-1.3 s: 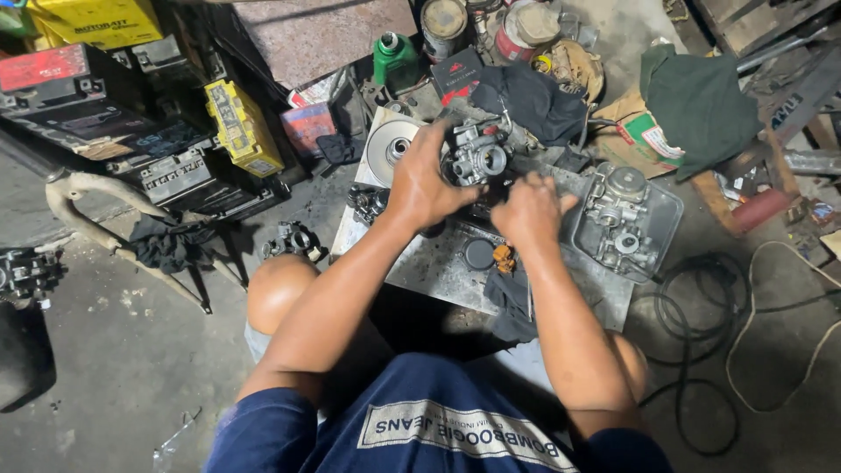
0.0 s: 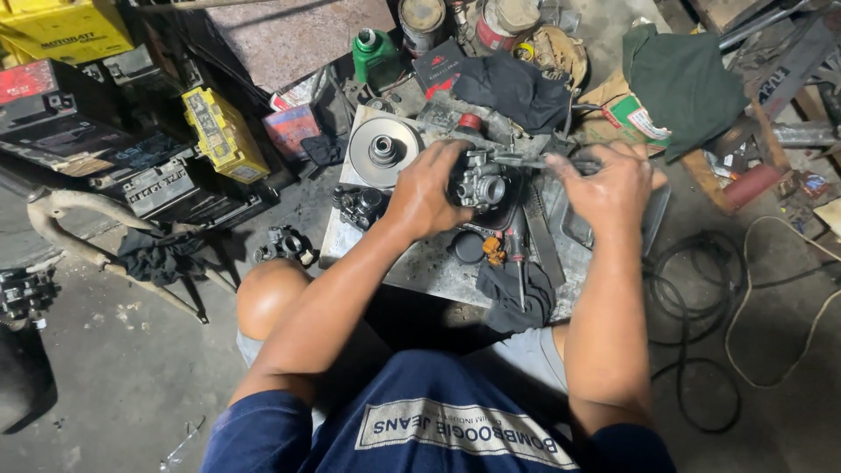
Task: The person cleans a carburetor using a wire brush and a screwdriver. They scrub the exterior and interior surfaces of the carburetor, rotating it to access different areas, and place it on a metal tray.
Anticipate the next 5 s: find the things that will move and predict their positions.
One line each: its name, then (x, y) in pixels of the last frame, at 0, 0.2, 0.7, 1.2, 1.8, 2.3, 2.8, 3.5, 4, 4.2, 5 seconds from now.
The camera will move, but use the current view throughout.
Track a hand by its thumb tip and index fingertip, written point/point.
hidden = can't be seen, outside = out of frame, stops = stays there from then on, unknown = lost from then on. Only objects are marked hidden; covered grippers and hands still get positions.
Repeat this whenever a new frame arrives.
silver metal carburetor: (480, 183) (483, 181) (486, 185) (482, 182) (483, 182) (485, 182) (484, 181) (482, 178) (477, 171) (470, 162) (467, 163)
dark-handled cleaning brush: (541, 162) (549, 159) (536, 161) (560, 157) (563, 156) (541, 164) (544, 169) (534, 163) (559, 156) (568, 154) (508, 183)
left hand: (468, 218)/(467, 143) (470, 216)/(470, 143) (479, 220)/(471, 146) (474, 216)/(469, 143) (470, 217)/(469, 143) (472, 217)/(471, 143) (473, 212)/(472, 143) (473, 211)/(471, 141) (468, 204)/(463, 136) (462, 198)/(454, 128) (457, 195)/(453, 126)
right hand: (552, 162)/(576, 161) (559, 156)/(579, 161) (552, 151)/(570, 155) (572, 146)/(591, 152) (572, 149)/(598, 152) (552, 153)/(567, 160) (555, 156)/(569, 164) (540, 155)/(552, 164) (577, 151)/(592, 159) (582, 148)/(597, 158) (506, 183)/(522, 175)

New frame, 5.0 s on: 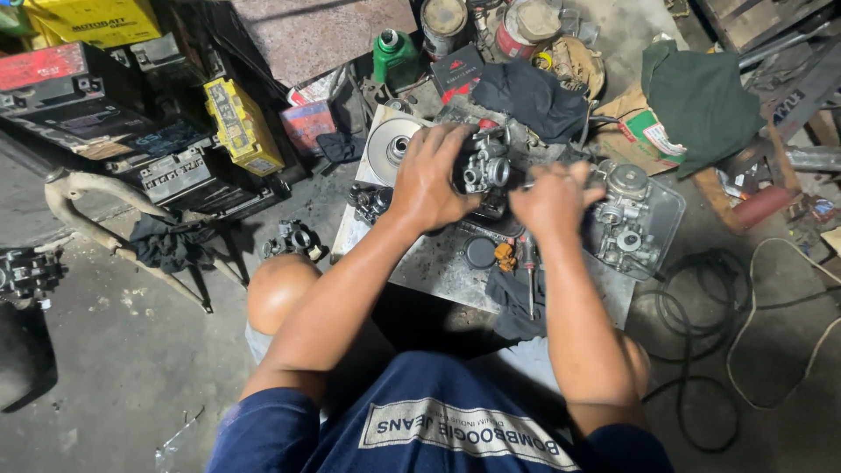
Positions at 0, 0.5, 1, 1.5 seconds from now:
dark-handled cleaning brush: (520, 185) (548, 163) (541, 174) (548, 171)
right hand: (519, 185)/(535, 178) (565, 156)/(583, 162) (540, 162)/(572, 166) (548, 162)/(577, 165)

